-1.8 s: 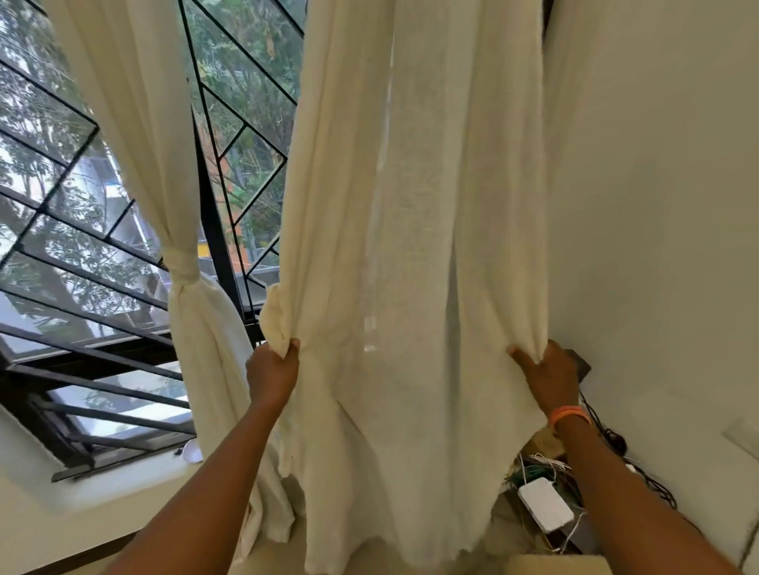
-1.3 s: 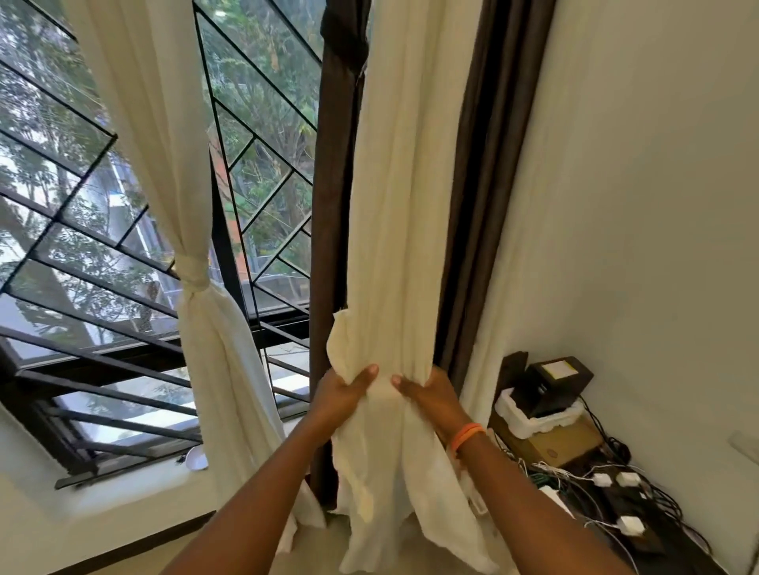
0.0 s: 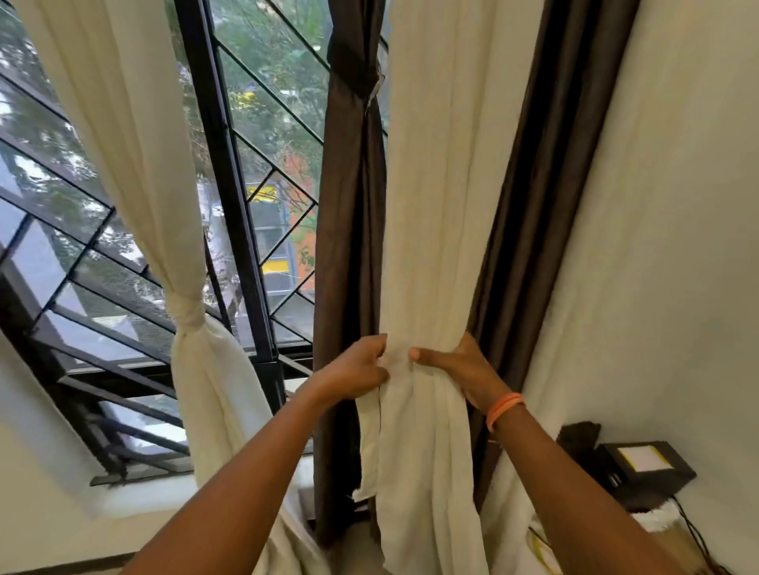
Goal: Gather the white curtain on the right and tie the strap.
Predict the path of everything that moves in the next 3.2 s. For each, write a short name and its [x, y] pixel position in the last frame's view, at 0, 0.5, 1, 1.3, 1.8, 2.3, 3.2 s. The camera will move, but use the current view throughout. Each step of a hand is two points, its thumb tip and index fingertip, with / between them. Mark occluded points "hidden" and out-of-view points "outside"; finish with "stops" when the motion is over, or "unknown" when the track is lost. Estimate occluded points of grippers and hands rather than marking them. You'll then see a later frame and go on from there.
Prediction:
white sheer curtain: [429, 279] [430, 264] [422, 284] [439, 279] [438, 269] [412, 273] [422, 275]
white fabric tie strap: [368, 427] [376, 388] [373, 373] [371, 380] [417, 394] [424, 399] [393, 371]
left hand: [386, 373]/[409, 356] [390, 363]/[409, 342] [378, 375]/[381, 380] [375, 377]/[380, 391] [421, 382]/[398, 367] [414, 364]/[420, 362] [393, 351]/[423, 382]
right hand: [408, 356]/[423, 321] [391, 345]/[400, 327] [372, 353]/[379, 342] [398, 329]/[419, 326] [396, 330]/[406, 331] [382, 363]/[405, 333] [400, 344]/[400, 346]

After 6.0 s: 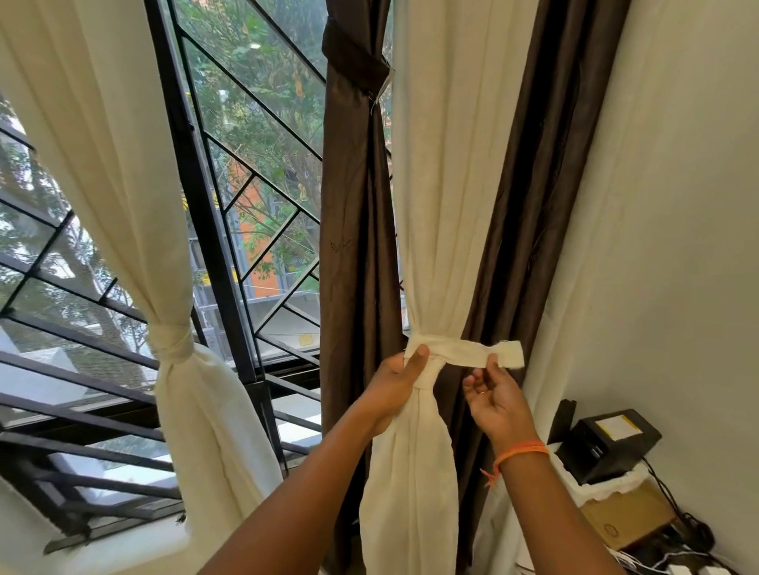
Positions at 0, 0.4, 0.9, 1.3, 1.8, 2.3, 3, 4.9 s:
white sheer curtain: [441, 279] [449, 280] [443, 275] [466, 278] [447, 276] [442, 276] [441, 267] [263, 9]
white fabric tie strap: [460, 352] [438, 360] [427, 352] [438, 351] [435, 349] [430, 348] [430, 346] hidden
left hand: [427, 346]/[438, 362] [433, 343]/[424, 380] [414, 344]/[419, 353] [420, 363]/[419, 359] [425, 355]/[429, 372] [423, 362]/[423, 366] [422, 350]/[430, 335] outside
right hand: [481, 360]/[478, 358] [419, 367]/[411, 380] [446, 360]/[443, 350] [448, 358]/[445, 349] [429, 359]/[425, 353] [428, 360]/[418, 356] [425, 363]/[423, 354] outside

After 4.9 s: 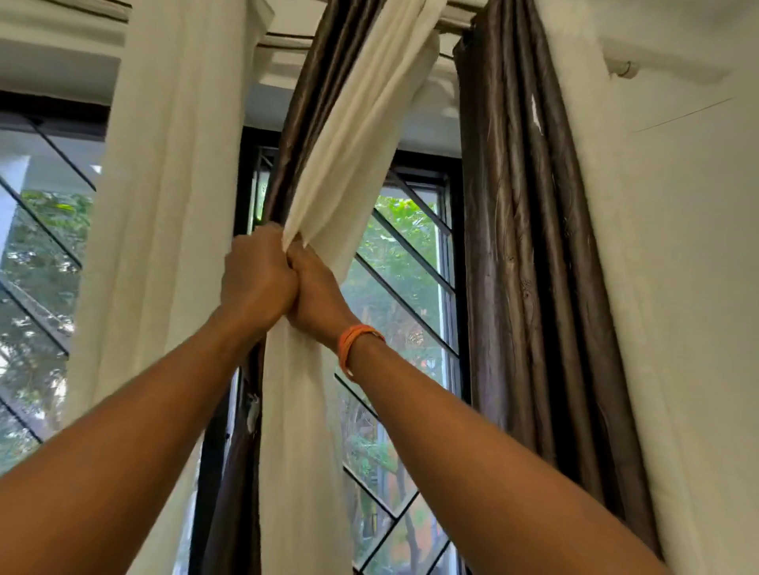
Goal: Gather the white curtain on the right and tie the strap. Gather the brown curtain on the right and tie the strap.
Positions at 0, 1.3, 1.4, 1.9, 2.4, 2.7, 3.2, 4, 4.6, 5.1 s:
white sheer curtain: [311, 356] [412, 418] stops
dark brown curtain: [546, 320] [571, 415] [570, 438] [608, 528] outside outside outside outside outside outside
left hand: [289, 253]/[287, 251] [533, 409]/[503, 421] [507, 421]/[530, 447] outside outside outside outside outside outside outside
right hand: [267, 284]/[283, 257] [579, 433]/[582, 411] [575, 447]/[568, 427] [624, 497]/[651, 477] outside outside outside outside outside outside

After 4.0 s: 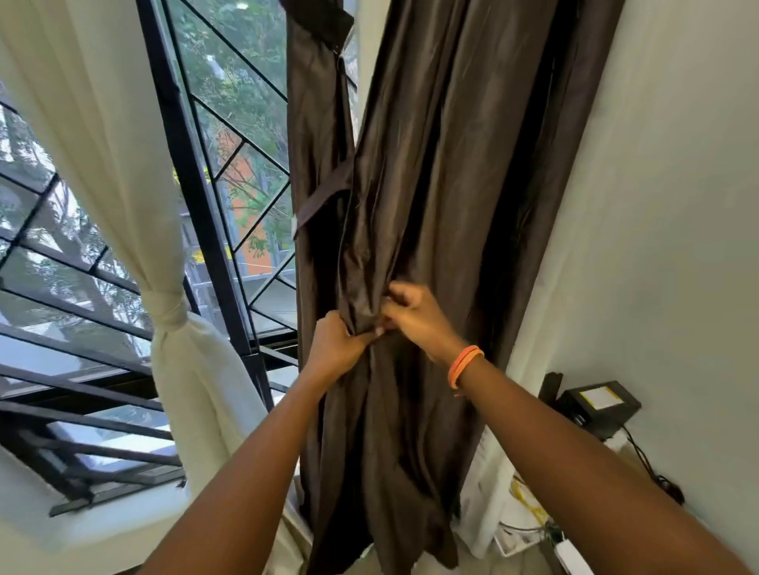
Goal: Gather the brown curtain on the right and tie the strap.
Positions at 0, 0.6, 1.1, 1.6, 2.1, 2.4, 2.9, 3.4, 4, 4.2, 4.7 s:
dark brown curtain: [427, 255] [411, 252] [398, 255] [432, 254] [450, 240] [488, 204] [530, 169] [540, 155] [532, 151] [550, 154] [545, 154]
brown fabric tie strap: [323, 198] [323, 198] [323, 198] [323, 198] [323, 198] [446, 165] [545, 166] [539, 162] [509, 143] [526, 168] [537, 172]
left hand: [382, 332]/[369, 325] [358, 322]/[345, 310] [325, 309]/[313, 308] [321, 304]/[308, 312] [392, 298]/[372, 289] [461, 182]/[449, 193] [494, 180]/[511, 196] [498, 186]/[498, 194] [451, 177]/[461, 167] [437, 161]/[435, 172] [512, 209]/[496, 210]
right hand: [374, 304]/[369, 304] [390, 294]/[399, 296] [450, 270]/[463, 257] [519, 286]/[520, 272] [571, 209]/[516, 223] [533, 167]/[500, 187] [548, 164]/[513, 175] [514, 179]/[514, 167] [514, 188]/[506, 175] [532, 184]/[523, 175] [516, 170]/[505, 167]

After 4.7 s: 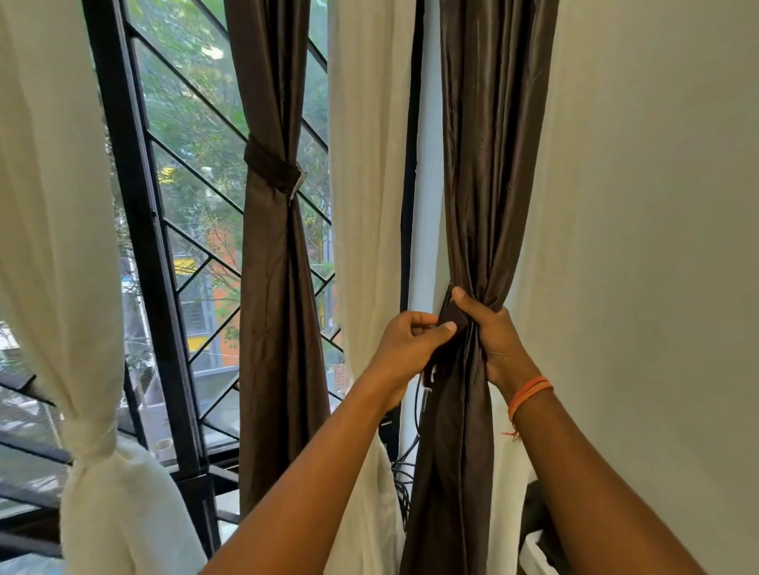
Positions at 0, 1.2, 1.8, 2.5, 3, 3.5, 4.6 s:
dark brown curtain: [480, 279] [464, 282] [431, 285] [453, 289] [430, 277] [439, 271] [468, 271]
brown fabric tie strap: [448, 322] [426, 312] [390, 304] [410, 296] [464, 315] [423, 298] [424, 302]
left hand: [456, 329]/[443, 327] [418, 287]/[434, 303] [449, 312]/[429, 302] [489, 324]/[444, 300] [436, 317]/[427, 308] [441, 320]/[446, 319] [426, 294]/[434, 295]
right hand: [457, 292]/[449, 287] [440, 292]/[444, 286] [443, 306]/[415, 302] [464, 325]/[449, 335] [477, 310]/[480, 323] [438, 302]/[442, 307] [447, 295]/[459, 280]

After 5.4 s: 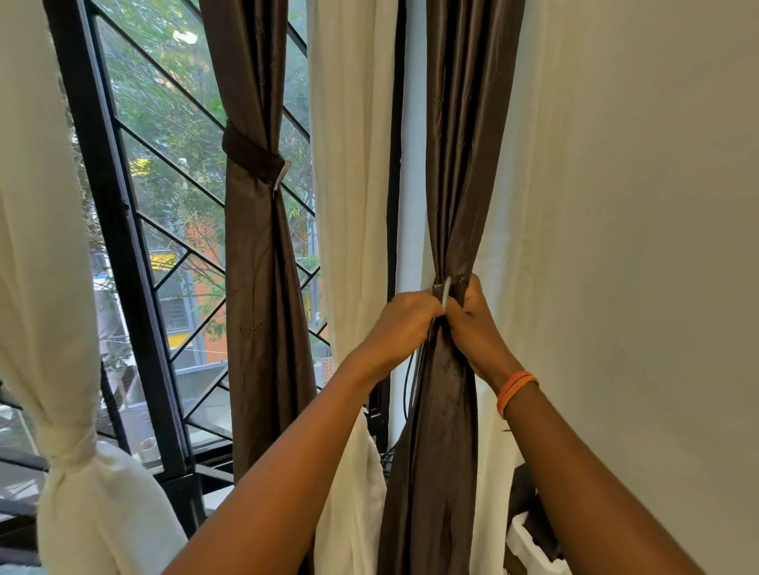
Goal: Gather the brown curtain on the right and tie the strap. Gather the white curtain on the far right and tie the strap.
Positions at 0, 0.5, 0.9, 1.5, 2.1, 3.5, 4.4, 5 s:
dark brown curtain: [453, 263] [446, 266] [445, 266] [444, 267] [444, 264] [424, 249] stops
brown fabric tie strap: [444, 293] [431, 297] [433, 294] [438, 296] [437, 290] [420, 292] [420, 292] hidden
white sheer curtain: [510, 273] [510, 273] [510, 273] [510, 273] [510, 273] [510, 273] [542, 244] [434, 271]
left hand: [439, 301]/[448, 314] [419, 284]/[424, 284] [419, 287]/[426, 289] [428, 285]/[433, 292] [427, 285]/[434, 298] [498, 245]/[487, 221] [481, 306]/[478, 297] [385, 318]/[378, 314]
right hand: [436, 289]/[439, 277] [428, 291]/[433, 277] [432, 286]/[434, 276] [442, 290]/[443, 267] [440, 285]/[440, 262] [517, 218]/[519, 220] [529, 272]/[541, 273] [534, 312]/[536, 314]

